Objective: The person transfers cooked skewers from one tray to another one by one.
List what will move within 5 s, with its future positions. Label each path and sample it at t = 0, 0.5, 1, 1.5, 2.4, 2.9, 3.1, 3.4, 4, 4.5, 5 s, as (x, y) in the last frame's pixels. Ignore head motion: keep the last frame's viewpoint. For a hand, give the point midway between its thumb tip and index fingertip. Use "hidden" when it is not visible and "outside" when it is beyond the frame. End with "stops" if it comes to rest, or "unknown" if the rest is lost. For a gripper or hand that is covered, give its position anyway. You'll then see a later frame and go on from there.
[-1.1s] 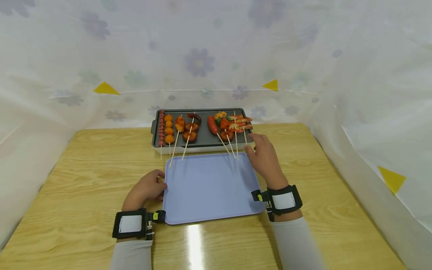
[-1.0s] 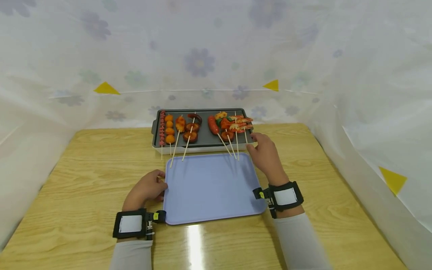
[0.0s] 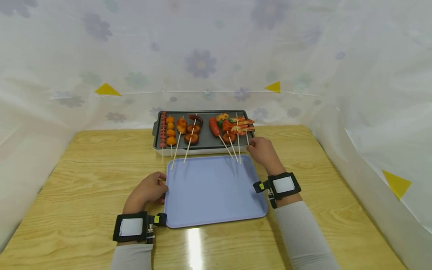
shrimp skewer: (246, 127) (245, 128) (246, 127) (250, 127) (253, 130) (255, 132) (254, 133) (254, 135) (256, 141) (254, 153) (251, 167)
right hand: (250, 148) (249, 145) (251, 144) (257, 145) (262, 147) (262, 151) (262, 153) (262, 156) (265, 163) (264, 173) (262, 188)

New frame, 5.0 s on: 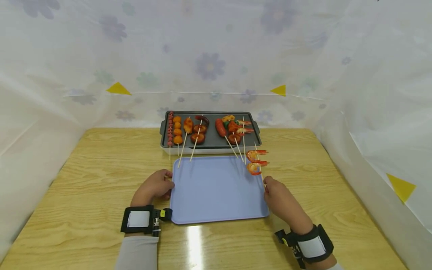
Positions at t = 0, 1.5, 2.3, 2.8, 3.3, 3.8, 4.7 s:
shrimp skewer: (256, 167) (251, 174) stops
right hand: (267, 189) (262, 188) (254, 167) (252, 150) (248, 144) stops

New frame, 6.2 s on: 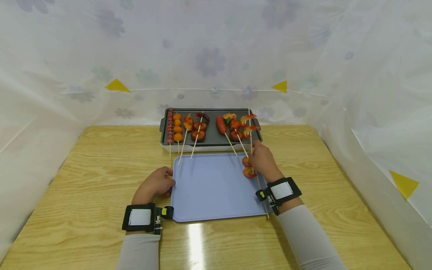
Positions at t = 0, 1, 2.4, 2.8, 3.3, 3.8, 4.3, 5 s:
shrimp skewer: (248, 130) (249, 130) (256, 131) (258, 139) (257, 151) (252, 163) (250, 169) (246, 171)
right hand: (254, 150) (256, 152) (261, 149) (264, 157) (265, 168) (263, 181) (261, 186) (256, 188)

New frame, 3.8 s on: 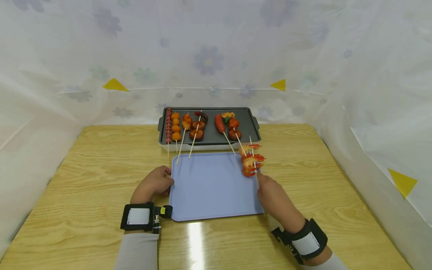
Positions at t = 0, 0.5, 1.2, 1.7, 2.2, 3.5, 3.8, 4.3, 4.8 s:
shrimp skewer: (250, 162) (248, 168) (245, 170) (243, 171) (240, 172) stops
right hand: (261, 180) (259, 185) (255, 187) (252, 188) (248, 183) (246, 158) (245, 150) (244, 141) (241, 138)

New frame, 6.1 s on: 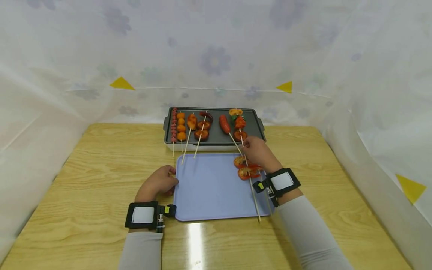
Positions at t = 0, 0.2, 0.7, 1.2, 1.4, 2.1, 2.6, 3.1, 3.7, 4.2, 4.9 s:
mixed vegetable and meat skewer: (240, 125) (240, 124) (241, 124) (241, 123) (242, 123) (245, 122) (247, 122) (243, 127) (237, 140) (235, 152) (231, 165)
right hand: (244, 149) (244, 150) (244, 150) (244, 150) (245, 150) (248, 151) (249, 152) (247, 159) (242, 173) (241, 185) (242, 197)

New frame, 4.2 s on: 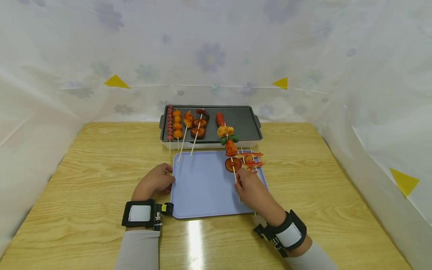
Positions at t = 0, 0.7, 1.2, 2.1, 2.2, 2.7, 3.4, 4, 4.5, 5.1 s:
mixed vegetable and meat skewer: (231, 149) (227, 163) (230, 164) stops
right hand: (238, 182) (239, 194) (242, 195) (239, 197) (238, 195) (236, 171) (238, 149) (239, 136) (234, 142) (232, 142)

